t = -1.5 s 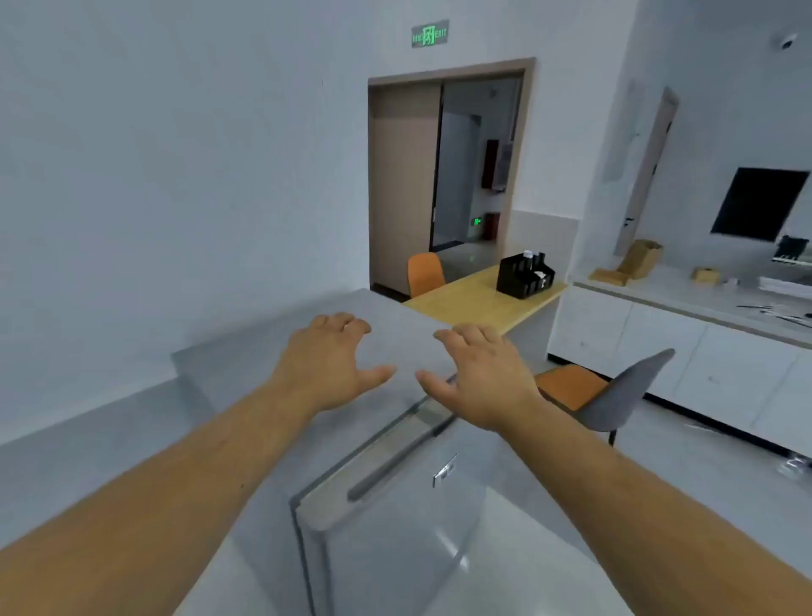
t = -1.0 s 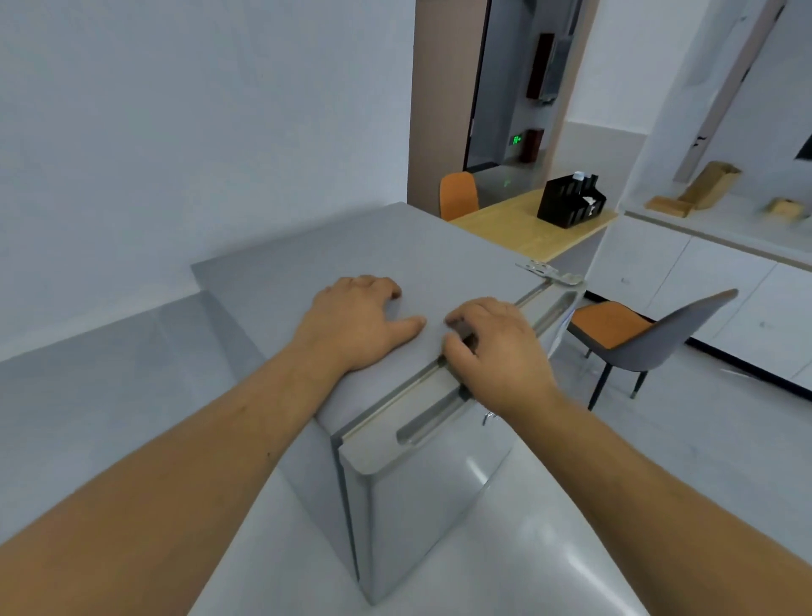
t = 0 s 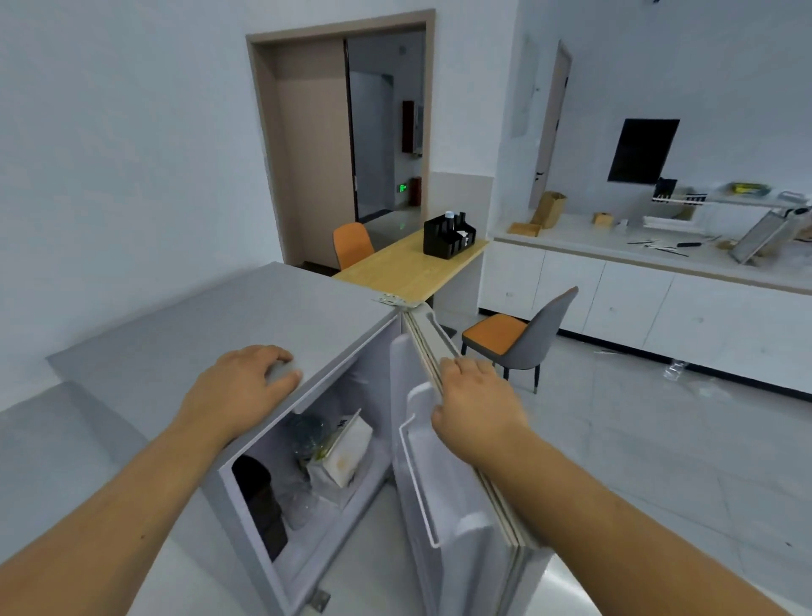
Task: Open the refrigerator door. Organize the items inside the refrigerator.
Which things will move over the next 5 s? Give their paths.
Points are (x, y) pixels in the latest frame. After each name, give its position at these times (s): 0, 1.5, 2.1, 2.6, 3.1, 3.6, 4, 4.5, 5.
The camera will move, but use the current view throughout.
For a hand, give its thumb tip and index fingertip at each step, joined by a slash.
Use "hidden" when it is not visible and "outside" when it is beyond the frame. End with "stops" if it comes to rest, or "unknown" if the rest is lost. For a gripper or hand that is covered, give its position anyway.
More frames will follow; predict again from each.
gray refrigerator door: (463, 483) (501, 399) stops
white milk carton with yellow label: (340, 455) (340, 455) (355, 430) (344, 413) (350, 418) stops
clear plastic cup: (304, 432) (304, 432) (304, 432) (304, 432) (315, 426) (340, 461) (346, 485) (337, 476) (342, 456)
left hand: (297, 368)/(290, 358) (354, 481)/(337, 472) (380, 468)/(367, 448) (370, 444)/(366, 441) (303, 434)/(288, 432) (330, 463)/(328, 465) (339, 494)/(335, 499) (312, 484)/(316, 488) (335, 479)/(343, 484)
right hand: (441, 401)/(445, 377) (373, 448)/(383, 462) (355, 417)/(359, 422) (356, 403)/(353, 392) (327, 416)/(322, 410) (350, 442)/(351, 444) (357, 465)/(363, 469) (358, 467)/(357, 465) (329, 457)/(349, 442)

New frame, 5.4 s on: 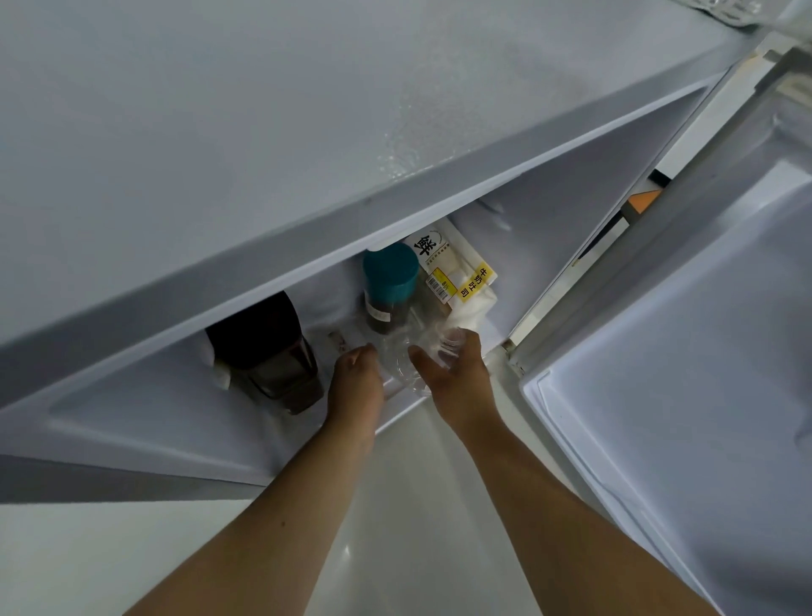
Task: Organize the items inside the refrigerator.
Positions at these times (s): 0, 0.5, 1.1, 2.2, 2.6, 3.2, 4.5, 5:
clear plastic cup: (434, 338) (411, 335) (368, 336) (368, 336) (368, 336) (368, 336) (434, 341) (544, 482)
clear plastic lid: (384, 359) (389, 368) hidden hidden hidden hidden (421, 416) (471, 426)
dark brown lidded container: (270, 356) (270, 356) (263, 341) (301, 343) (305, 326) (357, 326) stops
dark brown lidded container: hidden hidden hidden (226, 376) (226, 376) (276, 355) (303, 348) (303, 348)
left hand: (368, 352)/(378, 353) (375, 353)/(385, 349) (250, 352)/(315, 361) (322, 407)/(319, 395) unknown
right hand: (413, 344)/(448, 325) (383, 347)/(423, 305) (265, 291)/(308, 311) (328, 374)/(315, 340) (309, 392)/(289, 337) (288, 379)/(273, 342) (423, 362)/(441, 308) (513, 485)/(556, 447)

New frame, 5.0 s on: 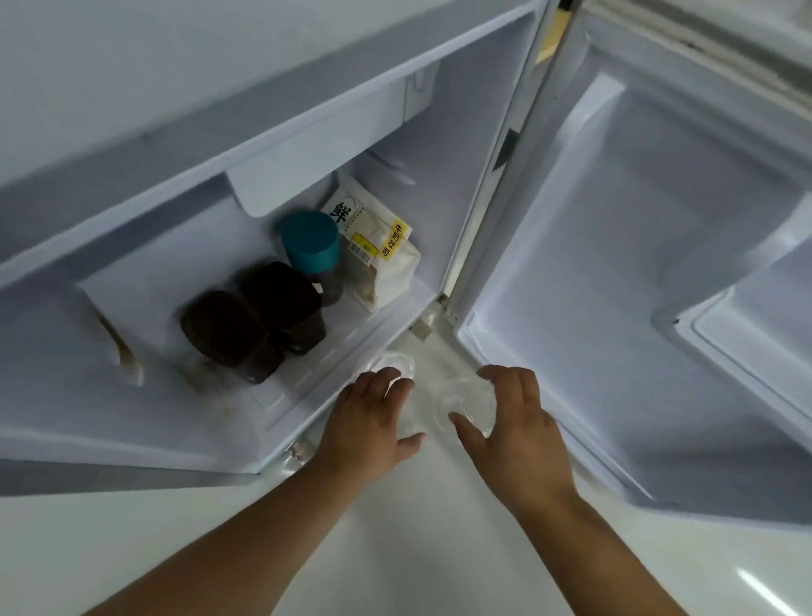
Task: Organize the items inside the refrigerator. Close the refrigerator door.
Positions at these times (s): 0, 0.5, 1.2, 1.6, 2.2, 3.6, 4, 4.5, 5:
gray refrigerator door: (660, 273) (660, 273) (660, 273) (660, 273) (660, 273) (660, 273) (660, 273) (660, 273) (653, 314)
clear plastic cup: (464, 406) (488, 440) (500, 476) (520, 492) (511, 506) (102, 614) (121, 581) hidden hidden
clear plastic lid: (392, 371) (387, 367) (438, 382) (452, 397) (419, 429) (118, 563) (134, 547) hidden hidden
left hand: (416, 440)/(401, 390) (415, 385)/(369, 337) (443, 382)/(438, 350) (467, 423)/(453, 365) (423, 459)/(425, 397) (128, 604)/(120, 518) (142, 584)/(142, 496) outside/(280, 541) outside
right hand: (450, 420)/(481, 378) (469, 452)/(501, 411) (480, 483)/(510, 442) (497, 498)/(528, 458) (487, 514)/(520, 471) (147, 599)/(156, 534) (162, 584)/(158, 524) (316, 588)/(356, 493) unknown

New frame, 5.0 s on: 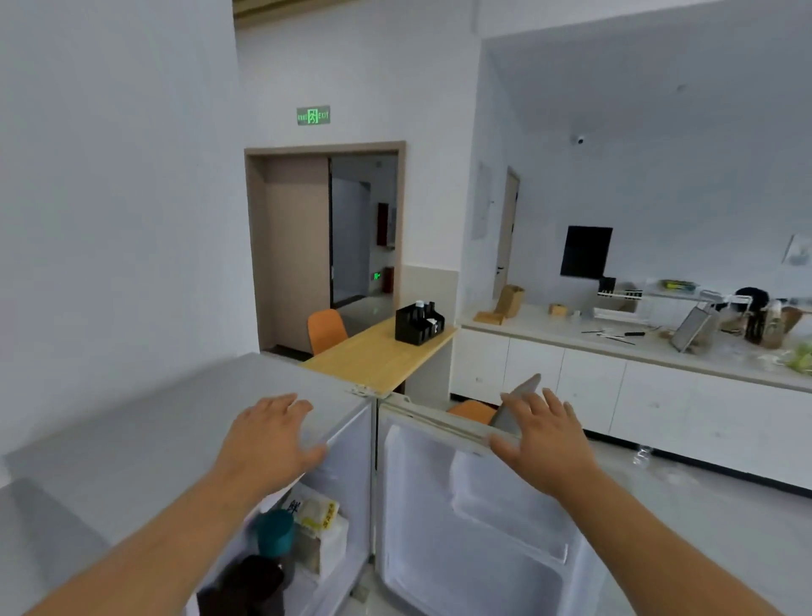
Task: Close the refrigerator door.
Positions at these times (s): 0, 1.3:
gray refrigerator door: (482, 514) (306, 589)
left hand: (325, 444)/(308, 405) (281, 446)/(280, 439)
right hand: (494, 431)/(505, 395) (246, 564)/(252, 511)

